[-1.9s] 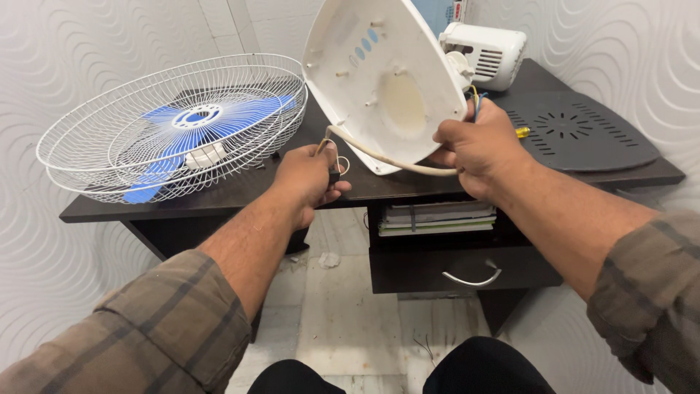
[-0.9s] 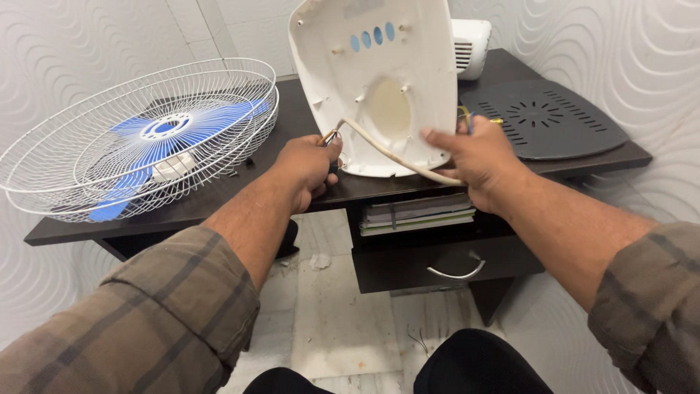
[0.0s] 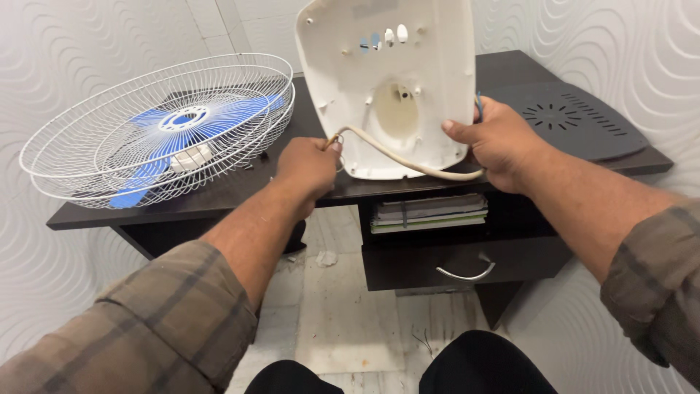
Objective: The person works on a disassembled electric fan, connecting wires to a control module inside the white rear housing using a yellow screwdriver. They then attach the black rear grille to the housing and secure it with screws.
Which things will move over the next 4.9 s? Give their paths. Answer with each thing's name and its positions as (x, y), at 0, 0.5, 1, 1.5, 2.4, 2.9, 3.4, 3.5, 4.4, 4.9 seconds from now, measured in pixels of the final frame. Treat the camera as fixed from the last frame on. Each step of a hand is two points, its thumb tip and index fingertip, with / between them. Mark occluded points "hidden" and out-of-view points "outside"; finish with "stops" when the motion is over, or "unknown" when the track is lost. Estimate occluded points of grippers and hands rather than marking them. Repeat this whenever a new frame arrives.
black switch module with blue buttons and cable: (413, 165) (420, 172) (531, 92) (492, 78) (410, 206) (387, 191) (389, 192) (387, 193) (403, 198) (414, 198)
left hand: (339, 144)/(341, 165) (350, 148)/(351, 163) (339, 135)/(323, 138) (349, 139)/(340, 147) (384, 155)/(390, 134) (397, 138)/(402, 96) (362, 140)/(352, 49) (358, 123)/(334, 62) (369, 139)/(377, 127) (377, 140)/(368, 126)
right hand: (444, 123)/(444, 112) (447, 134)/(459, 126) (497, 79)/(506, 104) (456, 104)/(473, 121) (409, 121)/(402, 165) (396, 80)/(392, 146) (388, 112)/(385, 142) (388, 118)/(383, 146) (411, 140)/(402, 133) (424, 150)/(412, 149)

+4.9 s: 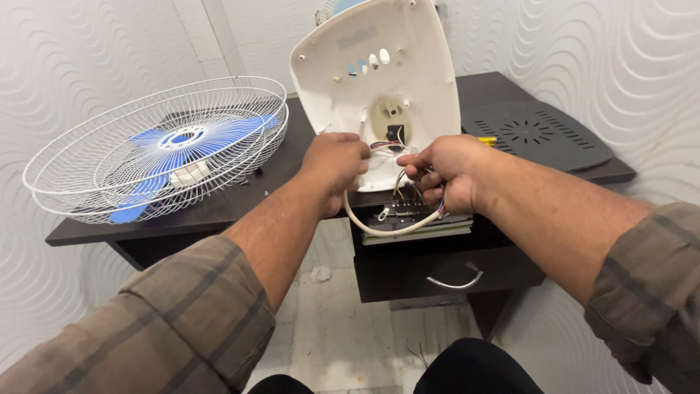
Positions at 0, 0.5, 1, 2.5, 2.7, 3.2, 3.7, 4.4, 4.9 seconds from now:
black switch module with blue buttons and cable: (407, 209) (400, 218) (376, 253) (353, 254) (350, 251) (341, 224) (349, 216) (346, 201) (344, 172)
left hand: (370, 153)/(361, 140) (357, 147)/(366, 154) (363, 136)/(371, 136) (396, 205)/(399, 217) (386, 197)/(390, 220) (361, 170)/(368, 186) (366, 162)/(375, 178) (354, 147)/(362, 162) (333, 146)/(337, 149)
right hand: (416, 163)/(404, 162) (405, 169)/(397, 172) (389, 191)/(394, 229) (405, 152)/(403, 179) (422, 138)/(417, 154) (409, 154)/(402, 164) (414, 153)/(403, 122) (401, 158)/(408, 127) (378, 212)/(378, 174)

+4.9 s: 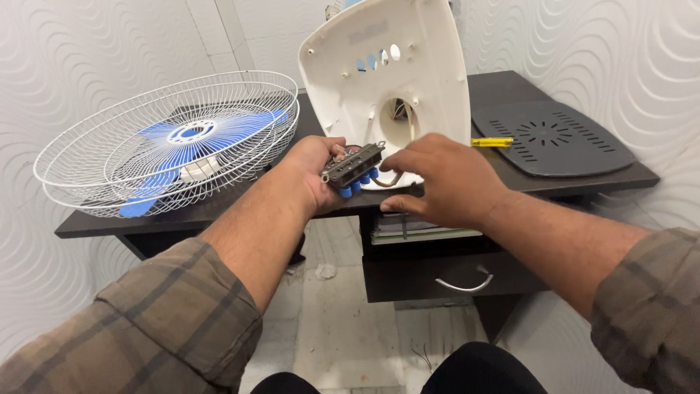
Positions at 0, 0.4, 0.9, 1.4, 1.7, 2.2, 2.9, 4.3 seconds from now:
black switch module with blue buttons and cable: (353, 167) (362, 152) (387, 111) (393, 113) (405, 103) (410, 75) (427, 79) (409, 56)
left hand: (343, 141)/(347, 145) (342, 141)/(353, 141) (344, 116)/(358, 114) (359, 119)/(372, 126) (360, 126)/(371, 137) (374, 147)/(357, 122) (385, 147)/(373, 107) (374, 95)/(350, 77)
right hand: (388, 209)/(389, 170) (377, 213)/(379, 170) (366, 149)/(392, 140) (377, 140)/(378, 127) (394, 132)/(397, 113) (403, 110)/(419, 70) (422, 102)/(444, 47) (439, 45)/(437, 38)

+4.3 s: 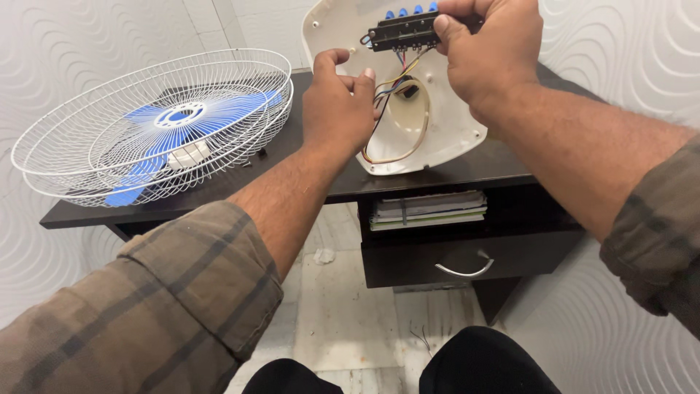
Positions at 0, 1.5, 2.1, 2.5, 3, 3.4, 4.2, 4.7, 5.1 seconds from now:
black switch module with blue buttons and cable: (406, 32) (383, 38) (383, 38) (386, 35) (382, 38) (380, 35) (371, 44) stops
left hand: (370, 73)/(345, 56) (346, 54)/(347, 63) (337, 45)/(279, 39) (343, 50)/(333, 60) (340, 43)/(332, 54) (335, 47)/(327, 53) (310, 104)/(305, 100) (264, 155)/(274, 135) (239, 174)/(244, 164)
right hand: (436, 19)/(434, 12) (416, 18)/(478, 3) (419, 16)/(465, 40) (425, 16)/(469, 47) (423, 14)/(456, 22) (419, 13)/(458, 4) (447, 48)/(481, 54) (430, 45)/(435, 84) (317, 125)/(337, 141)

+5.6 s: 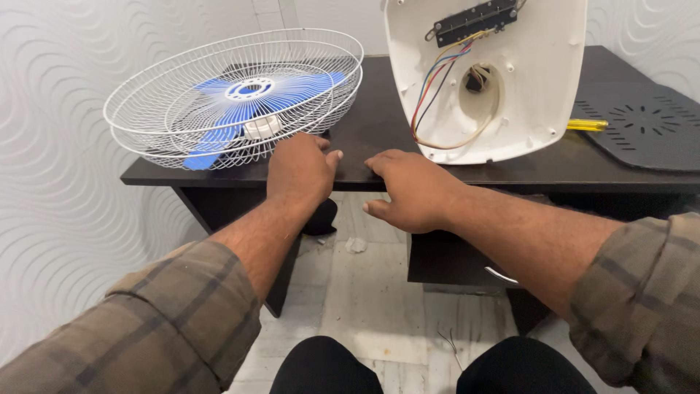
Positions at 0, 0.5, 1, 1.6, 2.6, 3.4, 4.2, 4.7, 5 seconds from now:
yellow screwdriver: (585, 125) (585, 125) (585, 125) (585, 125) (585, 125) (567, 128) (630, 63) (514, 35) (403, 97)
small silver screw: (350, 155) (368, 156) (385, 158) hidden hidden hidden hidden hidden hidden
left hand: (338, 155)/(326, 146) (344, 158)/(340, 159) (383, 155)/(386, 168) (396, 92)/(399, 106) (362, 129)/(363, 133) (371, 128)/(371, 131) (364, 127)/(365, 130) (445, 80)/(457, 101) (395, 98)/(408, 105)
right hand: (369, 208)/(371, 164) (370, 212)/(371, 164) (388, 175)/(384, 150) (469, 110)/(471, 114) (548, 125)/(542, 124) (548, 143)/(567, 139) (601, 74)/(599, 86) (471, 84)/(476, 87) (457, 118)/(455, 121)

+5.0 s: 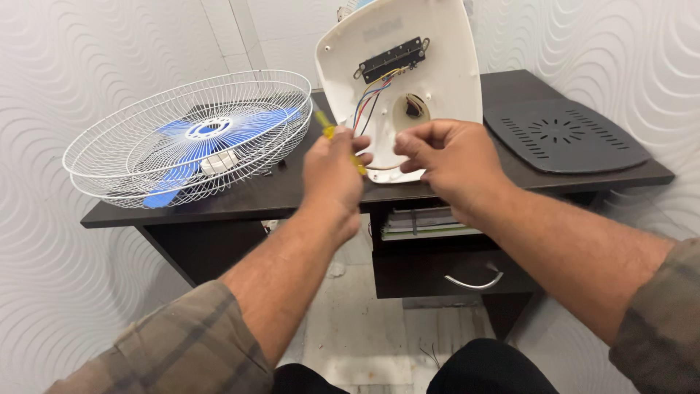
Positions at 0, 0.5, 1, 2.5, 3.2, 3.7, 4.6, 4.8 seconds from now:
yellow screwdriver: (332, 137) (319, 148) (312, 113) (328, 69) (343, 62) (357, 69) (307, 73) (317, 82)
small silver screw: hidden hidden hidden hidden (379, 66) (389, 68) (416, 56) (421, 54)
left hand: (344, 130)/(358, 134) (340, 158)/(342, 158) (334, 115)/(340, 119) (360, 71)/(366, 76) (374, 59)/(375, 71) (386, 63)/(384, 78) (328, 73)/(323, 83) (345, 81)/(343, 91)
right hand: (402, 143)/(401, 146) (427, 134)/(434, 132) (428, 85)/(434, 81) (407, 58)/(406, 60) (383, 66)/(381, 65) (393, 72)/(398, 74) (427, 60)/(439, 53) (424, 61)/(435, 55)

